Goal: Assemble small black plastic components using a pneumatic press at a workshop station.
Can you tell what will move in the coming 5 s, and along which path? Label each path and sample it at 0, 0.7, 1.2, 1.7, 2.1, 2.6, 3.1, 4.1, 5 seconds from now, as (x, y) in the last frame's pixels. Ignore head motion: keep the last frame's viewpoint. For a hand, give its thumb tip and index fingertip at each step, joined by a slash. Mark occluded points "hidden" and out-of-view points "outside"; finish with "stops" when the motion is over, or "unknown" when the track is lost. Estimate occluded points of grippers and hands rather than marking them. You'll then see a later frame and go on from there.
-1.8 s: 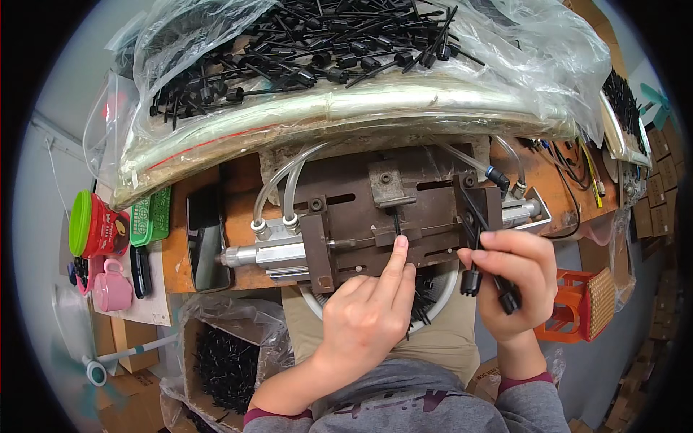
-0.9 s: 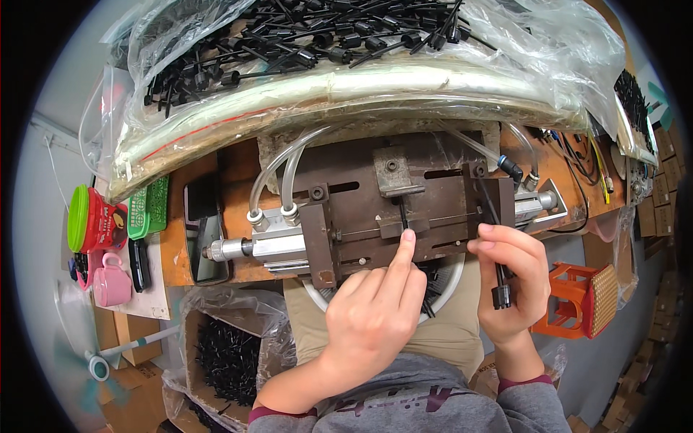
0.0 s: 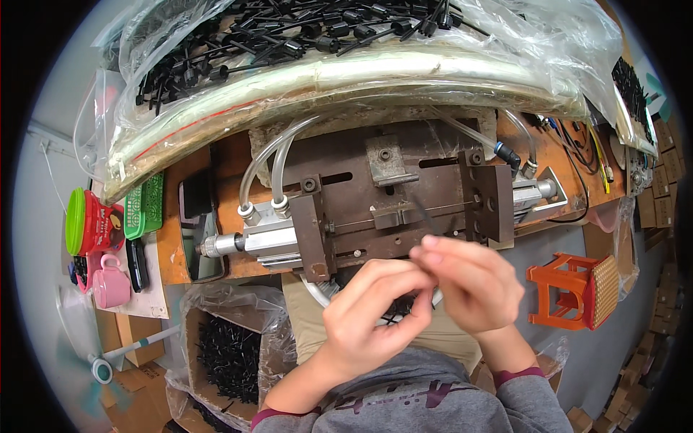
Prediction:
black plastic stem with cap: hidden hidden hidden (376, 314) (384, 291) (399, 205) (400, 211) hidden hidden
black plastic stem with cap: (424, 222) (512, 252) (436, 225) (396, 206) (403, 233) hidden hidden hidden hidden
black plastic stem with cap: hidden hidden hidden hidden hidden (383, 31) (381, 8) (400, 202) hidden
black plastic stem with cap: hidden hidden hidden hidden hidden hidden hidden (479, 181) (399, 207)
left hand: (419, 296)/(424, 280) (392, 271)/(396, 260) (381, 307)/(388, 293) (390, 350)/(387, 335) (384, 341)/(387, 320) (403, 278)/(403, 260) (425, 289)/(424, 260) (405, 279)/(405, 259) (290, 28)/(282, 22)
right hand: (427, 277)/(426, 256) (483, 278)/(510, 247) (433, 289)/(431, 269) (415, 277)/(408, 261) (425, 271)/(431, 248) (414, 21)/(393, 10) (408, 8)/outside (490, 251)/(490, 198) (407, 259)/(418, 230)

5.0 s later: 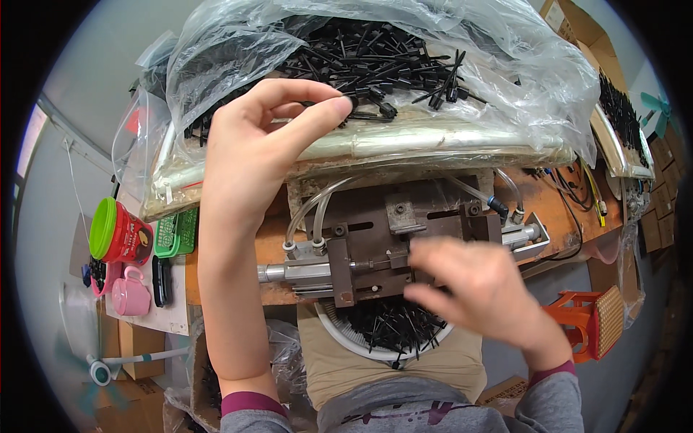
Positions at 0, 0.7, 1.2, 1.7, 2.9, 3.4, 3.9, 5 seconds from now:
black plastic stem with cap: (355, 114) (412, 268) (412, 244) hidden hidden hidden hidden hidden
bunch of black plastic stems: hidden (383, 88) (421, 47) (435, 215) (368, 321) (390, 312) (376, 311) (378, 312)
left hand: (340, 108)/(330, 98) (413, 325)/(416, 302) (416, 308)/(415, 290) (441, 278)/(372, 174) (339, 298)/(391, 300) (378, 299)/(407, 286) (358, 313)/(401, 305) (327, 320)/(398, 295)
right hand: (416, 291)/(426, 267) (400, 100)/(386, 70) (406, 40)/(416, 43) (422, 204)/(415, 204) (423, 309)/(423, 295) (403, 357)/(401, 336) (426, 313)/(425, 300) (421, 310)/(419, 295)

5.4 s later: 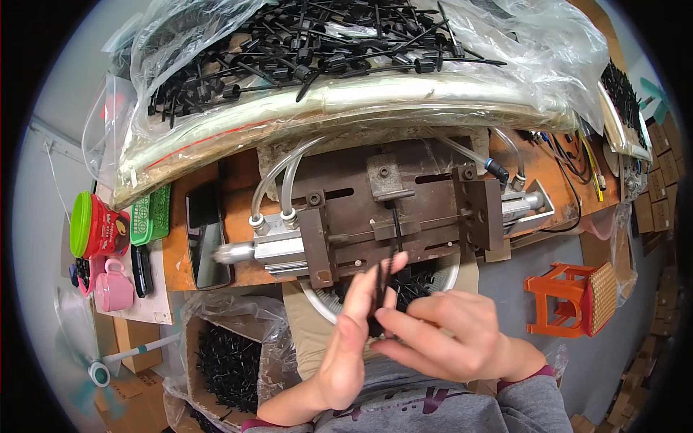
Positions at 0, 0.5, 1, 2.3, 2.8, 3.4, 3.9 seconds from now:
bunch of black plastic stems: (379, 294) (358, 291) (356, 286) hidden hidden hidden hidden
black plastic stem with cap: hidden (394, 218) (385, 230) hidden hidden hidden hidden
bunch of black plastic stems: hidden hidden hidden (431, 26) (482, 185) (489, 225) (492, 225)
black plastic stem with cap: hidden hidden hidden hidden (389, 242) (396, 222) hidden
left hand: (337, 314)/(390, 256) (380, 317)/(371, 254) (363, 323)/(358, 253) (418, 300)/(400, 251) (402, 310)/(396, 285) (406, 287)/(408, 265) (412, 313)/(421, 287)
right hand: (395, 336)/(392, 310) (413, 287)/(406, 269) (368, 127)/(374, 92) outside (486, 170)/(469, 154) (487, 220)/(481, 214) (481, 234)/(483, 215)

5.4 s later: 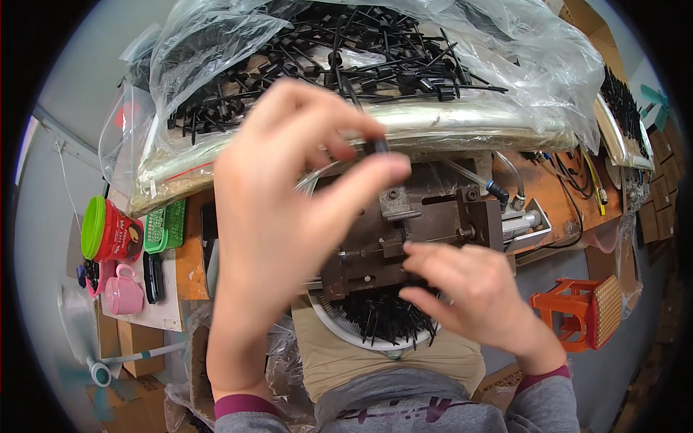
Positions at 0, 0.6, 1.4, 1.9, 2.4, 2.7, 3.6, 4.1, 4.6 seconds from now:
black plastic stem with cap: (363, 117) (401, 238) (396, 233) hidden hidden hidden hidden hidden hidden
bunch of black plastic stems: hidden (372, 57) (389, 22) (416, 8) (422, 19) (441, 13) (481, 244) (507, 211) (510, 244)
black plastic stem with cap: hidden hidden hidden hidden (399, 65) (434, 153) (400, 245) hidden hidden
black plastic stem with cap: hidden hidden hidden hidden hidden hidden hidden (399, 262) (400, 237)
left hand: (378, 167)/(367, 134) (407, 303)/(405, 289) (412, 305)/(407, 291) (394, 254)/(383, 212) (391, 116)/(394, 67) (429, 241)/(439, 208) (418, 312)/(405, 281) (409, 318)/(406, 296) (408, 301)/(408, 280)
right hand: (416, 286)/(421, 268) (382, 85)/(378, 49) (377, 25)/(381, 22) outside (390, 16)/(383, 17) outside/(427, 1) (474, 225)/(467, 227) (505, 197)/(495, 187) (517, 227)/(503, 223)

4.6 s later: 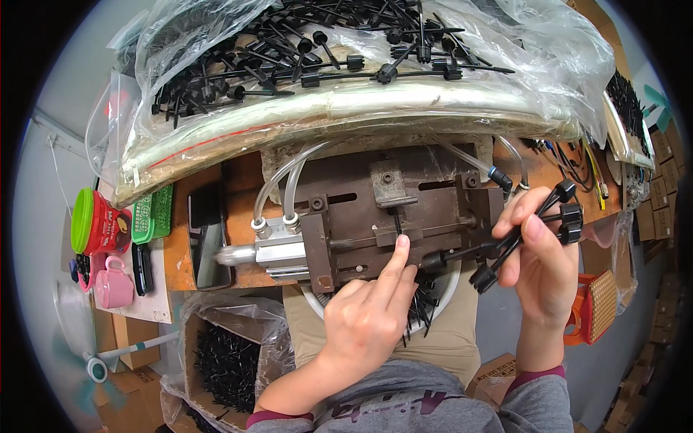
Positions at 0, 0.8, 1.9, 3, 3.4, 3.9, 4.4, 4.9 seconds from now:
bunch of black plastic stems: (518, 236) (510, 228) (521, 275) (497, 278) (441, 307) (511, 273) (418, 235) (400, 221)
black plastic stem with cap: hidden hidden hidden (397, 225) (402, 243) hidden hidden hidden
black plastic stem with cap: hidden hidden hidden hidden (434, 321) (401, 222) hidden hidden
left hand: (405, 292)/(406, 270) (402, 294)/(404, 277) (406, 290)/(405, 273) (394, 291)/(403, 272) (432, 333)/(432, 304) (402, 291)/(405, 273) (401, 134)/(407, 96) (416, 139)/(406, 99)
right hand: (526, 218)/(511, 213) (503, 224)/(499, 220) (485, 252)/(489, 238) (474, 262)/(482, 239) (441, 281)/(431, 241) (460, 305)/(506, 220) (427, 294)/(426, 280) (414, 289)/(416, 271)

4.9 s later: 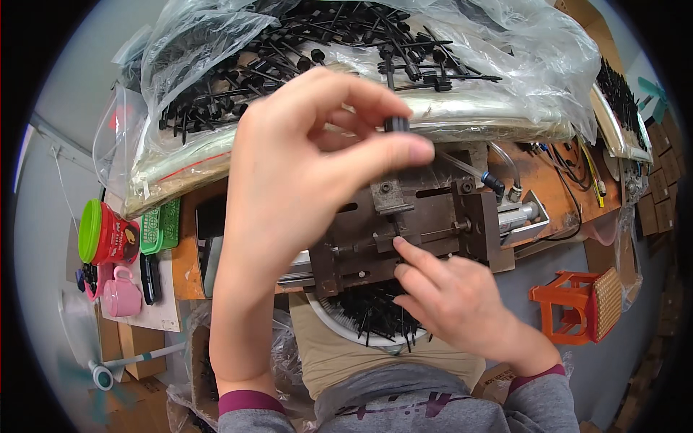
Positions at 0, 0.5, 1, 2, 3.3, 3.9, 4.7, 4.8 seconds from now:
black plastic stem with cap: (393, 103) (393, 233) (397, 223) hidden hidden hidden hidden hidden
bunch of black plastic stems: hidden (387, 42) (371, 49) (427, 299) (488, 302) (419, 236) (398, 234) (398, 232)
left hand: (406, 151)/(394, 115) (404, 302)/(402, 286) (407, 292)/(403, 279) (410, 326)/(400, 298) (404, 301)/(405, 281) (390, 179)/(398, 153) (389, 79)/(378, 75) (386, 105)/(370, 98)
right hand: (413, 292)/(414, 275) (403, 41)/(387, 30) (388, 47)/(376, 38) (427, 295)/(409, 261) (445, 355)/(491, 261) (427, 300)/(429, 283) (412, 302)/(408, 283) (413, 299)/(407, 281)

